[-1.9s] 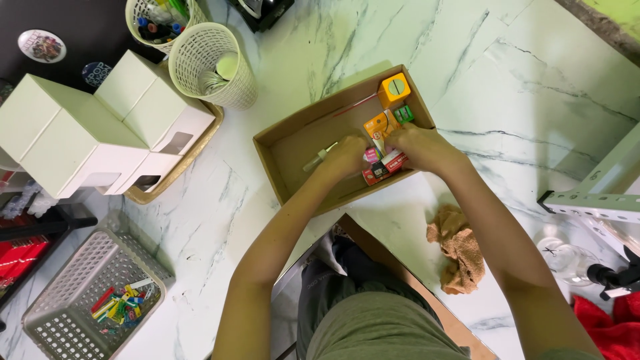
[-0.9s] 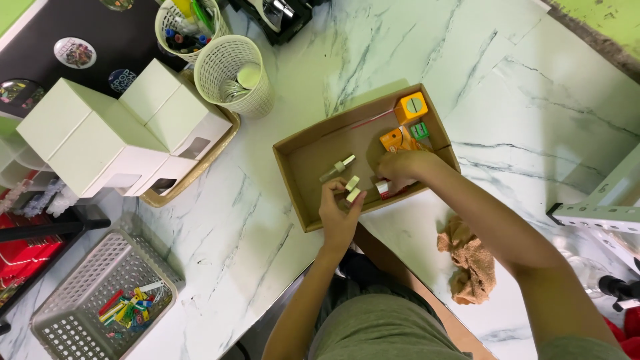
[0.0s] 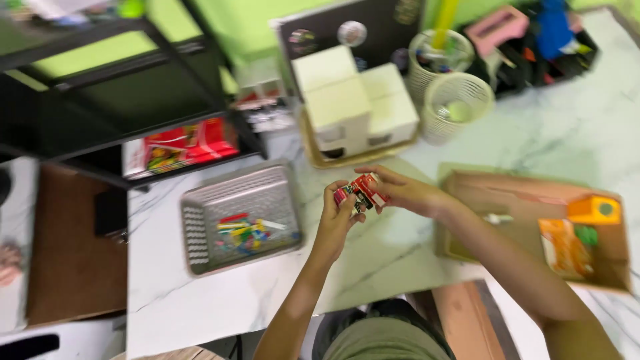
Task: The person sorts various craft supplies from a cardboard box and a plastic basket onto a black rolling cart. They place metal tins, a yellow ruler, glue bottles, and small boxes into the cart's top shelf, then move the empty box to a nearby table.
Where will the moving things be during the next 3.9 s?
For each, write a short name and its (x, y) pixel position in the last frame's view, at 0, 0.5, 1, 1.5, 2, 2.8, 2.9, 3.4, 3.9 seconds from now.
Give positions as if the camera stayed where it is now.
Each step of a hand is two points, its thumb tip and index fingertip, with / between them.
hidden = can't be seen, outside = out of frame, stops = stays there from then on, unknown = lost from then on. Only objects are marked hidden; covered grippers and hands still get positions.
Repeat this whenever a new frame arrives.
small pink eraser packs: (347, 197) (130, 169) outside (37, 71) (50, 69) (57, 89) (56, 89) (56, 87) (54, 82)
red staple boxes: (371, 190) (153, 147) (46, 72) (83, 77) (75, 74) (72, 78) (73, 77) (70, 77) (66, 76)
left hand: (350, 196)/(348, 184) (146, 167)/(128, 145) outside (50, 86)/(44, 68) (56, 82)/(42, 56) (50, 78)/(38, 80) (44, 76)/(35, 73) (43, 75)/(52, 74) (63, 94)/(53, 64)
right hand: (371, 183)/(355, 172) (176, 168)/(141, 134) (80, 83)/(35, 68) (99, 91)/(77, 78) (95, 85)/(64, 63) (97, 88)/(57, 69) (97, 87)/(60, 69) (91, 87)/(45, 62) (87, 87)/(40, 56)

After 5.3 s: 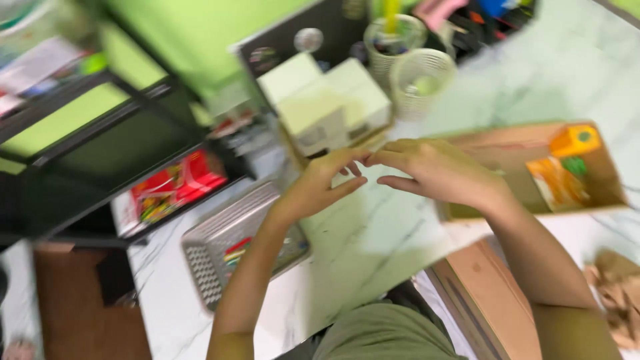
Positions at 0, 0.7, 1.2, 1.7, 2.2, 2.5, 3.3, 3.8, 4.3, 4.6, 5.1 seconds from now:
orange correction tape blister pack: (550, 182) (550, 182) (551, 177) (526, 166) (513, 156) (514, 162) (476, 156) (306, 178) outside outside outside
loose orange correction tape dispenser: (572, 187) hidden hidden (541, 206) (555, 179) (523, 170) (473, 160) (306, 183) outside outside outside
orange box-shaped pencil sharpener: (575, 140) (575, 140) (575, 140) (575, 140) (575, 140) (575, 140) (514, 160) (353, 173) outside outside (27, 137)
left hand: (362, 181)/(368, 154) (510, 208)/(515, 193) (515, 191)/(512, 168) (508, 177)/(500, 158) (490, 170)/(495, 162) (504, 181)/(499, 169) (462, 168)/(453, 150) (313, 188)/(293, 167) outside outside outside
right hand: (380, 184)/(368, 162) (555, 212)/(562, 206) (525, 202)/(547, 190) (518, 221)/(528, 194) (535, 202)/(546, 192) (506, 189)/(524, 181) (514, 176)/(519, 151) (364, 183)/(342, 148) outside outside (15, 139)/outside

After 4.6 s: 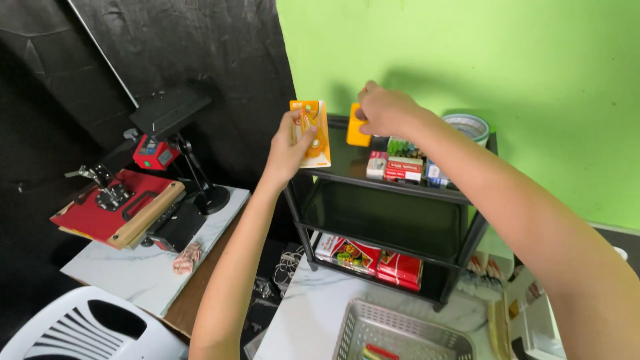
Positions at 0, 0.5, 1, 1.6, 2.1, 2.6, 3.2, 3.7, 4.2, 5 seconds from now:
orange correction tape blister pack: (311, 133) (329, 153) (354, 154) (354, 150) (354, 139) (355, 127) stops
loose orange correction tape dispenser: (312, 140) (329, 156) (351, 157) (352, 142) (356, 145) (367, 128) stops
orange box-shaped pencil sharpener: (359, 125) (372, 138) (376, 103) stops
left hand: (314, 127)/(307, 113) (332, 136)/(325, 134) (354, 137)/(352, 141) (360, 149)/(352, 137) (353, 143)/(345, 137) (430, 217)/(434, 201) outside outside outside outside
right hand: (360, 129)/(363, 107) (372, 137)/(374, 114) (358, 126)/(361, 103) (362, 137)/(363, 121) (361, 140)/(363, 124) (436, 219)/(439, 195) outside outside outside outside

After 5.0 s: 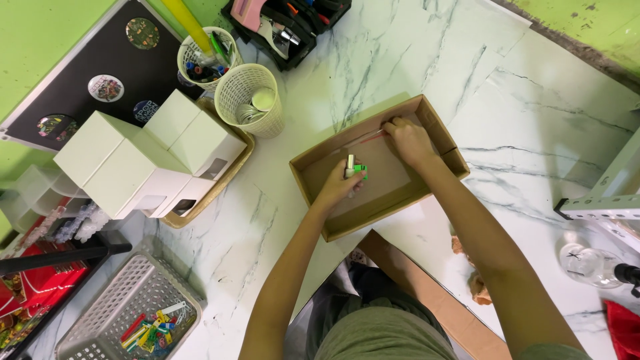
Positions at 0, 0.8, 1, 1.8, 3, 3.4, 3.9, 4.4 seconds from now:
small green sharpener: (360, 171) (361, 168) (360, 168) (345, 154) (172, 125) (150, 177) (73, 324) outside
small clear bottle with silver cap: (350, 170) (350, 168) (350, 168) (333, 157) (153, 132) (130, 190) (51, 343) outside
thin red stick: (369, 138) (373, 138) (372, 139) (359, 139) (198, 61) hidden hidden hidden
left hand: (364, 172)/(360, 164) (366, 171)/(361, 166) (366, 171)/(361, 167) (349, 158)/(348, 148) (188, 127)/(182, 115) (166, 173)/(159, 159) (103, 297)/(88, 282) outside
right hand: (390, 135)/(387, 130) (389, 137)/(388, 130) (390, 137)/(392, 133) (378, 141)/(377, 133) (199, 53)/(195, 45) (196, 183)/(162, 164) (111, 316)/(65, 310) outside

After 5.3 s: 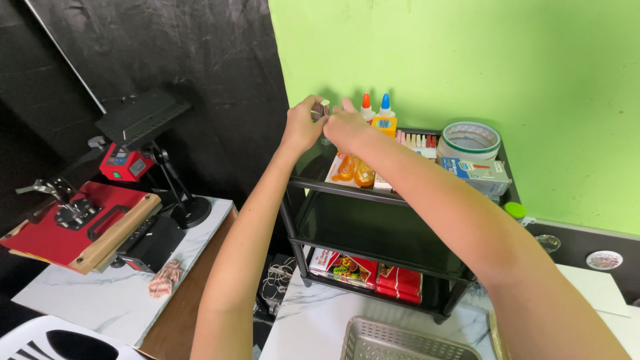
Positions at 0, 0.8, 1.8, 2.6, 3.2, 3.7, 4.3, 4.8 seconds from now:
small green sharpener: hidden (346, 150) (352, 146) (382, 136) hidden hidden hidden hidden
small clear bottle with silver cap: (324, 109) (355, 118) hidden (396, 115) hidden hidden hidden hidden
left hand: (327, 118)/(324, 103) (358, 127)/(355, 109) (348, 152)/(348, 140) (443, 238)/(449, 216) outside outside outside outside
right hand: (345, 140)/(342, 140) (366, 136)/(371, 138) (365, 128)/(363, 132) (468, 241)/(470, 225) outside outside outside outside

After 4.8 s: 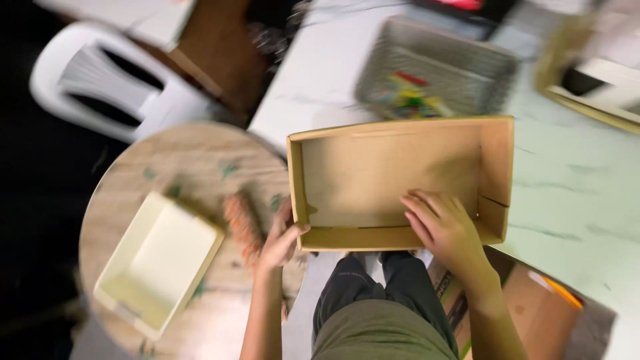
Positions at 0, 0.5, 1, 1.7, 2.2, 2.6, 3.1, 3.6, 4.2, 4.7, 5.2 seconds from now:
open cardboard box: (400, 184) (164, 231) (115, 225) (45, 232) (45, 232) (45, 232) (45, 232) hidden hidden hidden hidden
long orange speckled bundle: (244, 228) (244, 228) (244, 228) (248, 227) (250, 216) (232, 232) (232, 232) (232, 232) hidden hidden hidden
gray perforated plastic basket: (437, 75) (437, 75) (437, 75) (437, 75) (437, 75) (437, 75) (388, 123) (532, 179) (603, 193) (583, 198) (583, 198)
bunch of colorful clips and fasteners: (412, 97) (412, 97) (412, 97) (412, 97) (412, 97) (412, 97) (412, 97) (412, 97) (412, 97) (537, 194) (545, 209)
left hand: (305, 228)/(301, 193) (212, 289)/(211, 276) (183, 296)/(188, 289) (261, 251)/(262, 245) (271, 231)/(259, 225) (286, 234)/(287, 222) (371, 197)/(378, 187) (456, 196)/(466, 190) (529, 202)/(535, 201) (521, 184)/(554, 167) (520, 184)/(533, 179)
right hand: (406, 219)/(401, 200) (284, 230)/(271, 214) (242, 217)/(234, 217) (269, 222)/(263, 212) (277, 226)/(276, 216) (299, 230)/(300, 213) (419, 181)/(417, 173) (550, 254)/(556, 256) (592, 269)/(606, 266) (546, 212)/(557, 193) (576, 242)/(574, 232)

